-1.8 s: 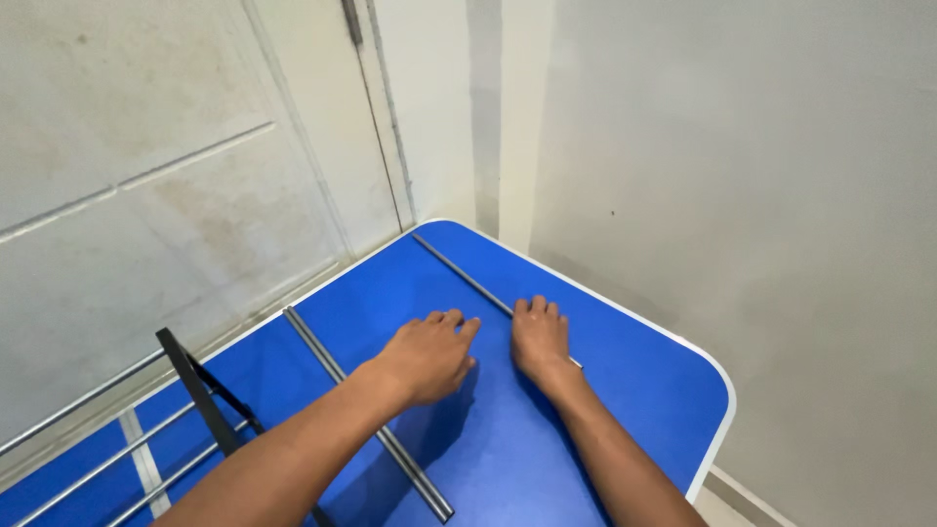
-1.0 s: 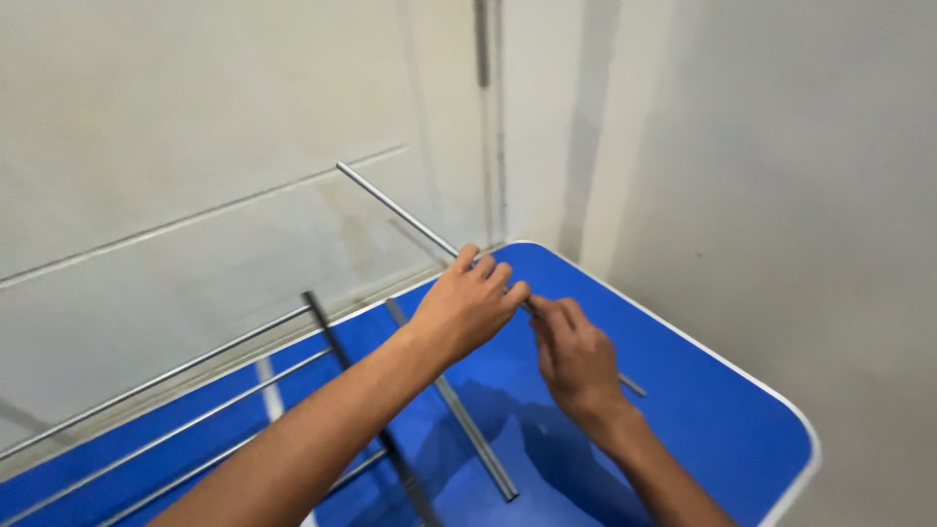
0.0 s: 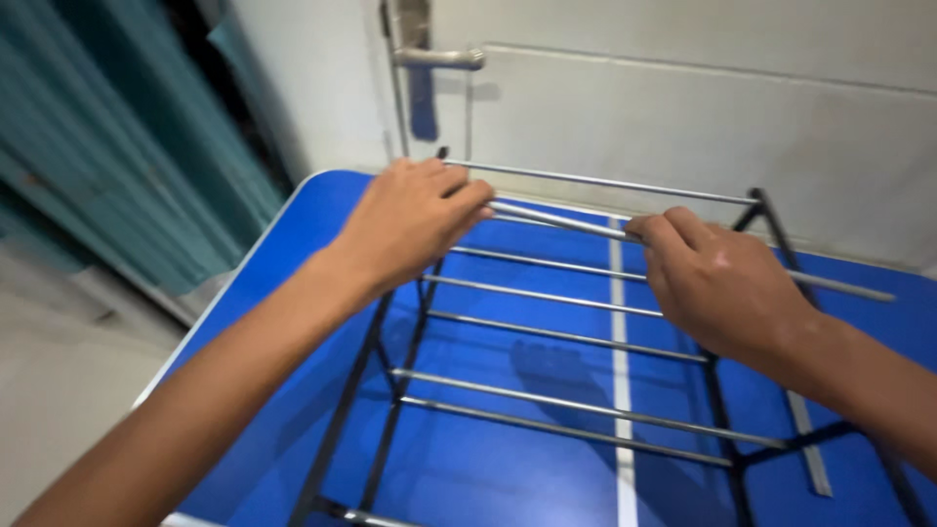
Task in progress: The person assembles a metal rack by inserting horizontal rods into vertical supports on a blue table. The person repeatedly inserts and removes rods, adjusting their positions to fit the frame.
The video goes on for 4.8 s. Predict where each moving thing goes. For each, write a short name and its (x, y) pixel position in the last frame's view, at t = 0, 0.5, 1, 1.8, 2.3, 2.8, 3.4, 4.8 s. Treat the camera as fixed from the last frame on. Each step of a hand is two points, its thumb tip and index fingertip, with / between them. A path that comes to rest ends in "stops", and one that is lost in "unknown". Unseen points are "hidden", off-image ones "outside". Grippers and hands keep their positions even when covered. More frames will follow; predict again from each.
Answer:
silver metal rod: (615, 234) (549, 245) (526, 237) (528, 236) (529, 240) (524, 233) (525, 236) (516, 233)
black-framed metal rack: (564, 351) (564, 351) (562, 325) (552, 320) (549, 318) (545, 318) (537, 313) (524, 305)
left hand: (489, 218)/(479, 200) (407, 254)/(396, 188) (399, 249)/(400, 203) (394, 249)/(395, 203) (393, 250)/(395, 202) (393, 250)/(395, 204) (392, 249)/(394, 204) (385, 245)/(393, 212)
right hand: (647, 254)/(633, 230) (534, 263)/(498, 224) (540, 260)/(497, 225) (551, 263)/(507, 224) (553, 265)/(506, 229) (549, 258)/(504, 222) (549, 261)/(506, 223) (543, 256)/(491, 226)

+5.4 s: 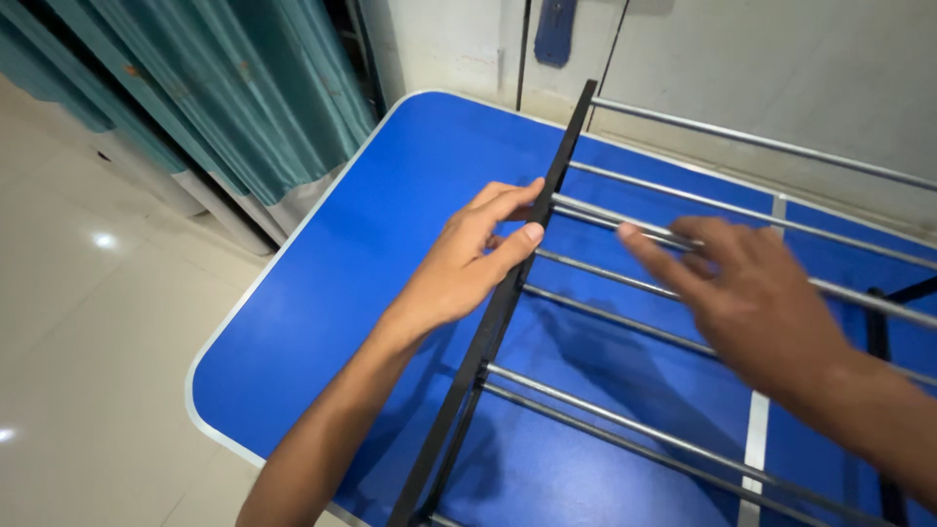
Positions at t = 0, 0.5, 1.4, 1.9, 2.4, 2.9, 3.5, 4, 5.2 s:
silver metal rod: (750, 263) (827, 273) (823, 259) (808, 256) (777, 254) (759, 239) (753, 237) (740, 208) (740, 208)
black-framed metal rack: (700, 334) (792, 378) (797, 355) (779, 348) (754, 345) (730, 331) (723, 327) (709, 318) (709, 318)
left hand: (537, 233)/(540, 186) (782, 270)/(776, 170) outside outside outside outside outside outside outside
right hand: (695, 290)/(624, 233) outside outside outside outside outside outside outside outside

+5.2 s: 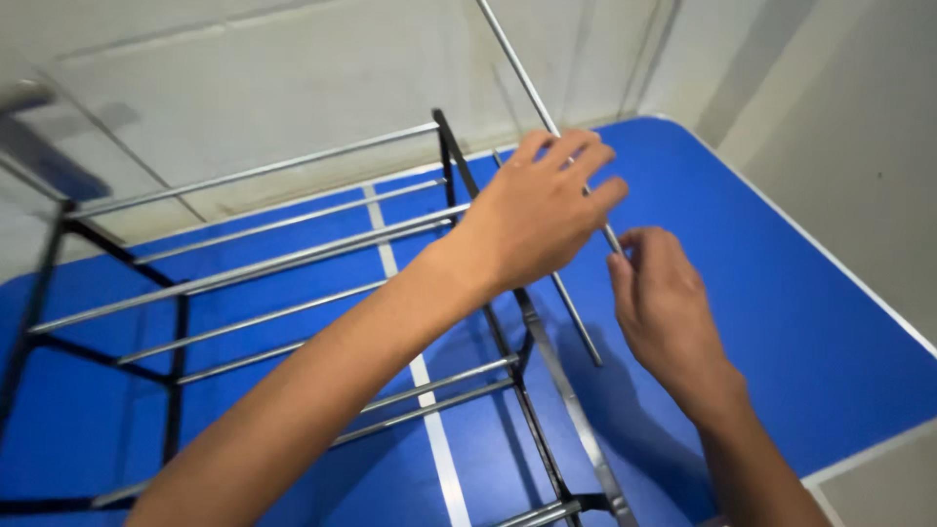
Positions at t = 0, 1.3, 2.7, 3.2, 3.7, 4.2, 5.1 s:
silver metal rod: (586, 190) (176, 399) (248, 411) (168, 449) (106, 487) (156, 430) (268, 392)
black-framed metal rack: (307, 351) (307, 351) (226, 378) (191, 391) (170, 425) (133, 410) (281, 345)
left hand: (589, 211)/(610, 186) outside outside outside outside (237, 457)/(219, 397) (448, 328)/(452, 316)
right hand: (617, 261)/(629, 245) (165, 423)/(82, 408) (317, 417)/(269, 393) (254, 431)/(197, 427) (220, 459)/(152, 437) (463, 289)/(435, 242) (500, 340)/(523, 310)

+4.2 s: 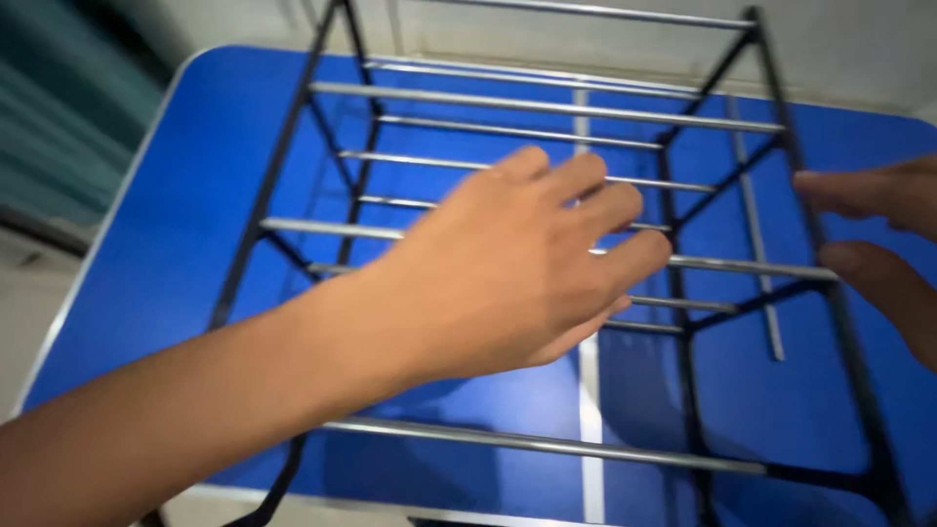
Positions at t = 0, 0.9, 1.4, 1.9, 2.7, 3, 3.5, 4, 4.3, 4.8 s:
silver metal rod: (542, 249) (567, 250) (566, 247) (572, 250) (553, 252) (550, 249) (518, 118) stops
silver metal rod: (754, 220) (754, 220) (754, 220) (754, 220) (754, 220) (754, 220) (754, 220) (771, 220) (807, 234) (876, 149)
black-framed metal rack: (527, 220) (577, 213) (566, 214) (561, 216) (533, 221) (526, 217) (515, 190) stops
left hand: (608, 310)/(645, 248) (760, 277)/(777, 267) (755, 278)/(771, 264) (762, 282)/(781, 268) (754, 280)/(766, 266) (750, 289)/(768, 272) (849, 273)/(863, 226) outside/(929, 259) (918, 290)/(907, 265) outside
right hand: (831, 247)/(819, 182) (795, 313)/(839, 295) (798, 312)/(838, 285) (805, 314)/(837, 291) (794, 322)/(832, 317) (769, 330)/(830, 328) (862, 285)/(874, 264) (768, 295)/(767, 294) (819, 296)/(822, 299) (925, 336)/(925, 345)

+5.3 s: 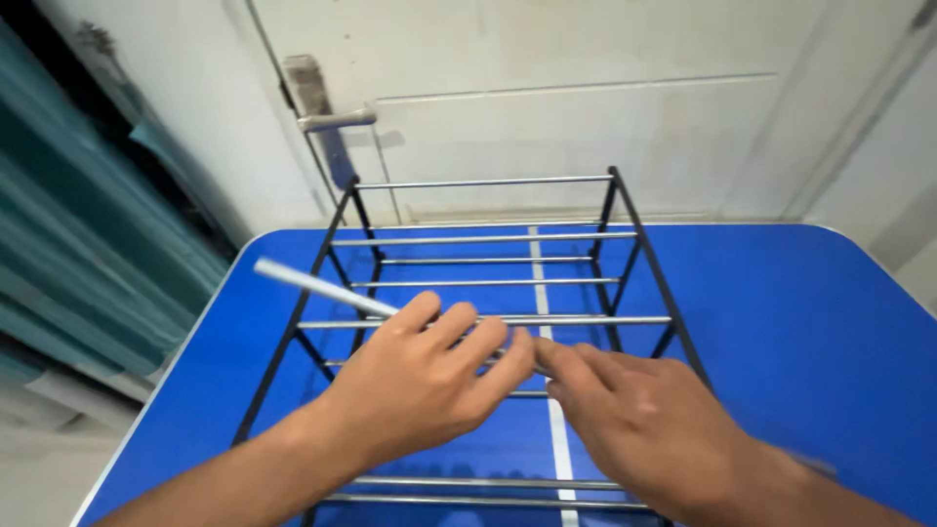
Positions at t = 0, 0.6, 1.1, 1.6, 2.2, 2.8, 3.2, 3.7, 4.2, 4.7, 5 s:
silver metal rod: (534, 367) (501, 345) (472, 322) (485, 329) (476, 394) (534, 372) (563, 370) (578, 369) (499, 377) (459, 384) (474, 365)
black-framed metal rack: (483, 315) (483, 315) (494, 299) (476, 303) (483, 294) (463, 286) (461, 287) (465, 286) (475, 285) (497, 296) (497, 296)
left hand: (493, 367)/(512, 338) (432, 344)/(426, 322) (408, 337)/(407, 306) (300, 382)/(306, 362) (298, 416)/(280, 384) (274, 432)/(277, 388) (271, 434)/(270, 392) (272, 434)/(270, 387) (276, 434)/(275, 389) (304, 429)/(279, 401) (488, 449)/(497, 417)
right hand: (576, 410)/(549, 356) (532, 370)/(498, 326) (544, 342)/(521, 307) (529, 341)/(515, 317) (556, 411)/(513, 383) (583, 391)/(571, 369) (602, 387)/(607, 370) (615, 366)/(635, 379) (562, 402)/(543, 377) (530, 418)/(512, 374) (720, 382)/(707, 334)

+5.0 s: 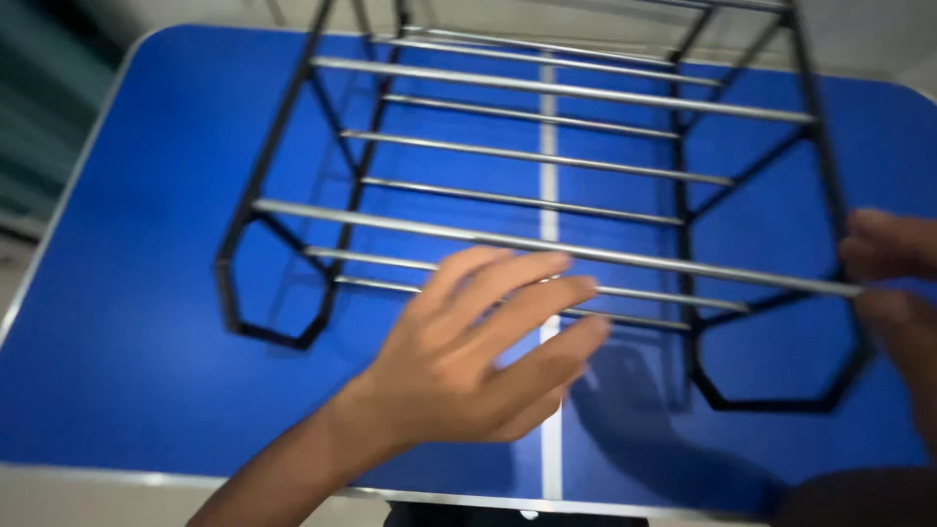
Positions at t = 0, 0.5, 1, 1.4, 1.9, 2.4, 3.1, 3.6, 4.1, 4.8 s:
silver metal rod: (556, 91) (556, 91) (556, 91) (556, 91) (556, 91) (556, 91) (556, 91) (556, 91) (556, 91) outside
silver metal rod: (549, 247) (546, 229) (563, 223) (559, 225) (549, 224) (535, 226) (532, 228) (532, 231) (541, 221) outside
black-framed metal rack: (539, 146) (539, 146) (558, 124) (559, 123) (561, 121) (559, 120) (559, 119) (558, 123) (564, 125) (559, 44)
left hand: (562, 360)/(591, 328) (809, 276)/(856, 261) (793, 286)/(832, 271) (795, 285)/(827, 265) (788, 273)/(820, 260) (762, 268)/(789, 255) (776, 279)/(789, 265) (767, 272)/(784, 257) (581, 322)/(608, 306) (500, 197)/(567, 129)
right hand: (869, 286)/(866, 219) (825, 340)/(862, 292) (826, 341)/(854, 291) (829, 341)/(851, 288) (834, 342)/(853, 275) (859, 311)/(862, 278) (845, 292)/(844, 289) (853, 290)/(850, 290) (746, 347)/(764, 303) (617, 316)/(570, 233)

